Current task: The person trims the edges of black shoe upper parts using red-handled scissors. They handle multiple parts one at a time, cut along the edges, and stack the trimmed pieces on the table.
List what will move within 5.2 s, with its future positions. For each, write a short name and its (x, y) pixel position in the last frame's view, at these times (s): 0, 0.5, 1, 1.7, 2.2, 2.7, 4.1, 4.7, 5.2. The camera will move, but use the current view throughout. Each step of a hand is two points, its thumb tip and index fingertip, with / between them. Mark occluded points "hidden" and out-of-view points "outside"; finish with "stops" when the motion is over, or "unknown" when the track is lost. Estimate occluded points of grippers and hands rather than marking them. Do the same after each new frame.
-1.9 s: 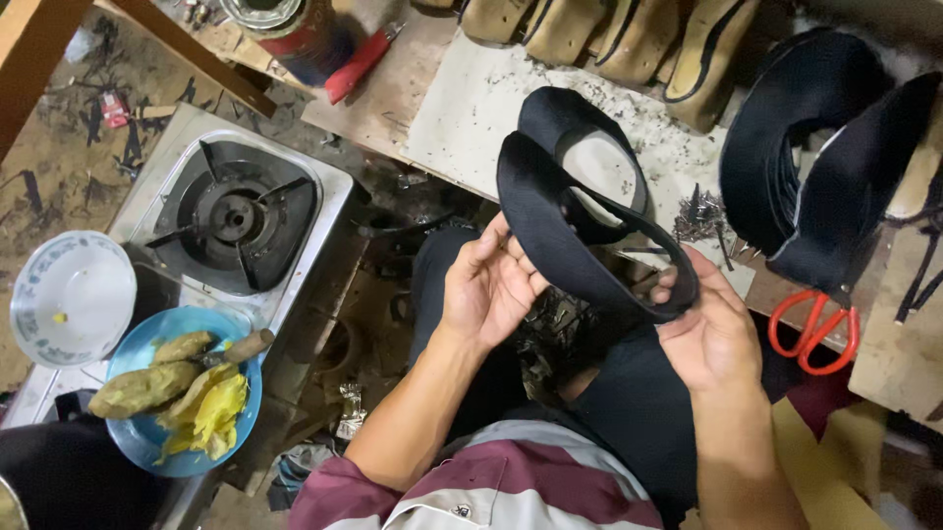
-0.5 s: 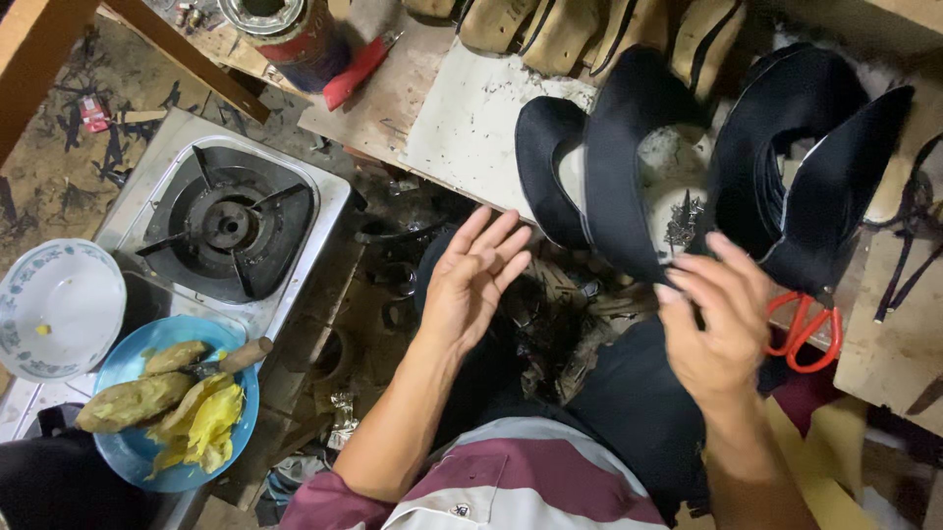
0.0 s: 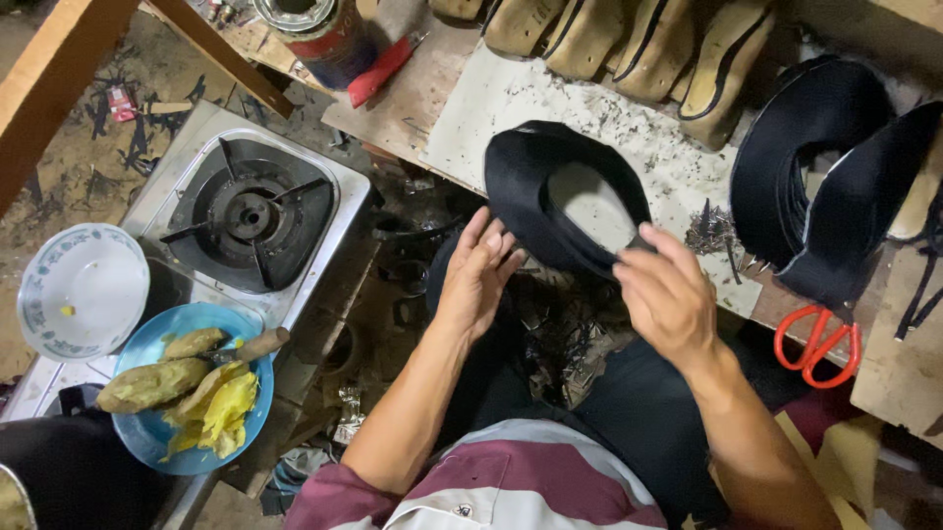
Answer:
black shoe upper: (548, 203) (537, 261) (520, 246) (420, 198) (6, 50) hidden hidden hidden hidden
black shoe upper: (582, 155) (528, 195) (504, 242) (273, 297) (14, 49) hidden hidden hidden hidden
black shoe upper: (855, 209) (855, 209) (855, 209) (855, 209) (855, 209) (855, 209) (897, 224) (513, 394) (466, 355)
left hand: (493, 239)/(495, 207) (504, 270)/(528, 236) (446, 252)/(456, 214) (492, 341)/(489, 300) outside (307, 190)/(294, 151) (512, 306)/(517, 295) (573, 368)/(581, 365) (554, 341)/(567, 331)
right hand: (619, 276)/(619, 270) (616, 337)/(617, 335) (586, 340)/(585, 319) (533, 334)/(535, 322) (580, 359)/(579, 337) (582, 383)/(588, 364) (817, 319)/(828, 309) (623, 375)/(606, 361) (789, 343)/(826, 342)

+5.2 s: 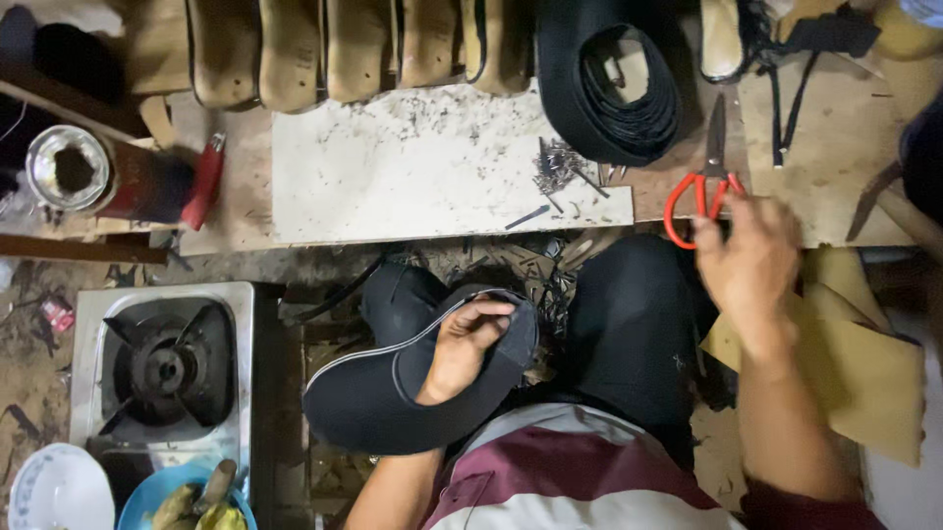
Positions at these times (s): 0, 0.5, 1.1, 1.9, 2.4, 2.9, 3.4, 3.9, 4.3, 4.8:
black shoe upper: (415, 386) (458, 388) (486, 380) (481, 340) (498, 282) (504, 301) (501, 310) (485, 336) (520, 358) (499, 359)
red-handled scissors: (710, 180) (710, 181) (636, 313) (577, 332) (574, 346) (562, 343) (560, 344) (580, 316) (580, 320) (587, 358)
left hand: (506, 323)/(511, 308) (502, 303)/(511, 291) (507, 289)/(511, 295) (509, 322)/(495, 286) (498, 312)/(465, 247) (509, 319)/(480, 247) (509, 319)/(478, 248) (511, 310)/(513, 276) (506, 323)/(497, 280) (497, 329)/(485, 288)
right hand: (698, 215)/(727, 197) (684, 226)/(714, 186) (607, 339)/(604, 322) (574, 362)/(589, 328) (574, 373)/(594, 330) (567, 365)/(582, 323) (562, 361)/(577, 332) (564, 348)/(575, 353) (571, 342)/(588, 329) (593, 391)/(612, 347)

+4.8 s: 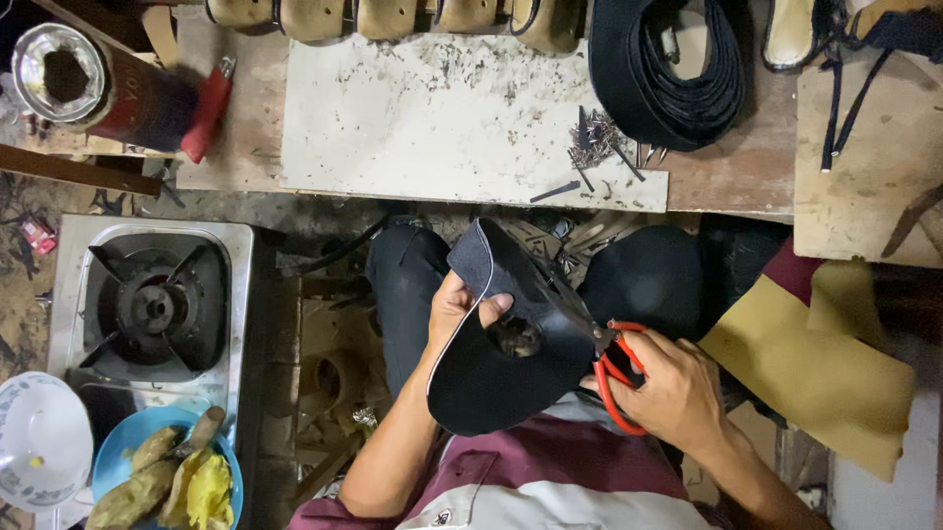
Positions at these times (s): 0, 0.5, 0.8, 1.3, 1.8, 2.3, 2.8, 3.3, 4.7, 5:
black shoe upper: (504, 336) (489, 342) (494, 345) (492, 349) (465, 305) (479, 306) (464, 309) (486, 363) (519, 368) (489, 313)
red-handled scissors: (601, 346) (592, 338) (597, 342) (593, 334) (605, 325) (615, 319) (628, 325) (607, 306) (588, 262) (583, 283)
left hand: (503, 305)/(496, 261) (510, 313)/(493, 259) (509, 314)/(502, 268) (518, 315)/(506, 265) (517, 309)/(506, 247) (506, 321)/(507, 250) (495, 327)/(507, 256) (516, 305)/(514, 273) (524, 361)/(540, 319) (519, 300)/(524, 289)
right hand: (593, 377)/(619, 337) (584, 377)/(611, 328) (595, 371)/(612, 335) (588, 366)/(608, 339) (594, 360)/(627, 321) (606, 354)/(636, 303) (628, 361)/(648, 310) (590, 342)/(592, 339) (574, 303)/(581, 275) (561, 325)/(575, 304)

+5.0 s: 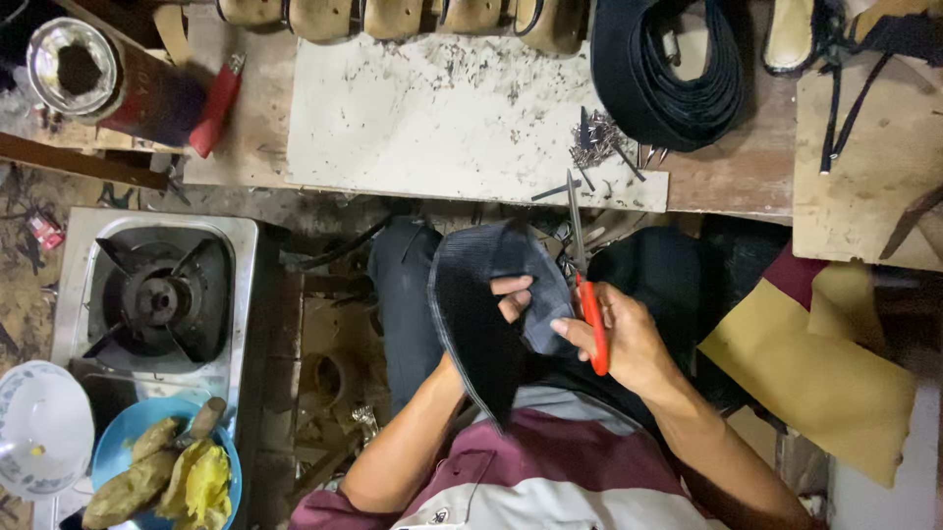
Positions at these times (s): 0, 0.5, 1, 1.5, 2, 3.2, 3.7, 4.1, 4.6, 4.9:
black shoe upper: (489, 312) (497, 299) (482, 317) (487, 326) (491, 326) (468, 345) (452, 333) (467, 337) (461, 336) (470, 341)
red-handled scissors: (584, 283) (588, 345) (598, 345) (592, 332) (590, 329) (579, 340) (579, 337) (579, 330) stops
left hand: (519, 299)/(525, 289) (493, 285)/(478, 263) (499, 290)/(482, 260) (508, 296)/(495, 259) (514, 300)/(489, 254) (490, 284)/(497, 257) (481, 277)/(457, 243) (499, 284)/(476, 252) (501, 292)/(477, 256) (506, 291)/(495, 263)
right hand: (561, 324)/(575, 304) (588, 375)/(602, 337) (583, 384)/(624, 346) (587, 366)/(618, 328) (589, 366)/(613, 330) (564, 375)/(602, 342) (567, 368)/(599, 332) (565, 366)/(598, 328) (567, 361)/(600, 321) (568, 363)/(604, 329)

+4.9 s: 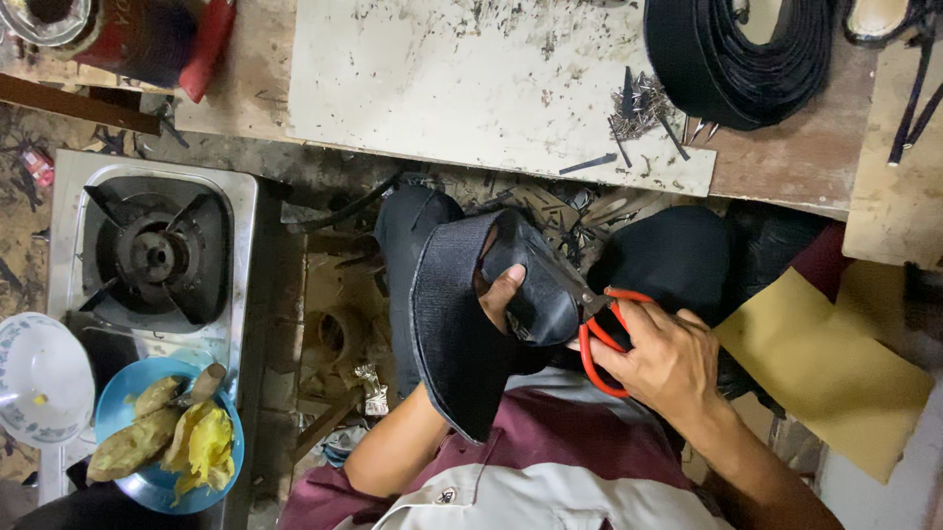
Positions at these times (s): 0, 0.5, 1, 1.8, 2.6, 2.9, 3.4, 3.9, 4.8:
black shoe upper: (479, 317) (478, 322) (494, 318) (454, 308) (464, 309) (463, 300) (457, 303) (469, 315) (470, 305)
left hand: (520, 268)/(510, 236) (524, 279)/(505, 238) (523, 280)/(524, 253) (504, 267)/(482, 226) (505, 270)/(482, 225) (499, 272)/(479, 228) (498, 266)/(473, 220) (510, 276)/(484, 230) (528, 291)/(498, 236)
right hand: (579, 346)/(620, 314) (585, 337)/(619, 311) (593, 335)/(622, 318) (586, 357)/(622, 332) (586, 363)/(607, 346) (582, 356)/(606, 334) (574, 349)/(611, 317) (579, 350)/(604, 324) (593, 344)/(617, 316)

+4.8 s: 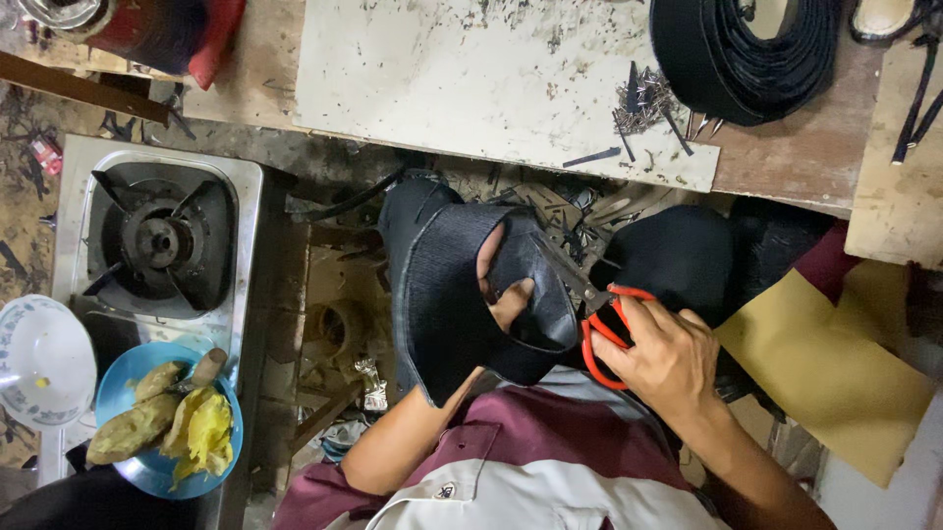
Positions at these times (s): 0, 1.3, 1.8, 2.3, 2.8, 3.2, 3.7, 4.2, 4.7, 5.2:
black shoe upper: (471, 297) (581, 305) (643, 331) outside (351, 22) (362, 46) stops
black shoe upper: hidden hidden hidden hidden hidden hidden outside (533, 213) (543, 313) (554, 316)
red-handled scissors: (595, 306) (626, 283) (706, 249) (663, 278) (623, 299) (622, 298) (666, 302) (692, 271) (655, 248) (646, 259)
left hand: (529, 286)/(500, 229) (539, 284)/(525, 244) (476, 280)/(532, 256) (410, 145)/(407, 107) (405, 120)/(404, 76) (516, 150)/(521, 91) (722, 148)/(717, 113) (585, 220)/(596, 213) (559, 262)/(571, 245) (568, 261)/(572, 237)
right hand: (593, 339)/(618, 311) (609, 348)/(581, 317) (668, 287)/(665, 271) (636, 299)/(634, 288) (602, 321)/(606, 308) (599, 318)/(604, 305) (636, 317)/(634, 304) (677, 288)/(653, 273) (607, 292)/(627, 262) (603, 301)/(621, 271)

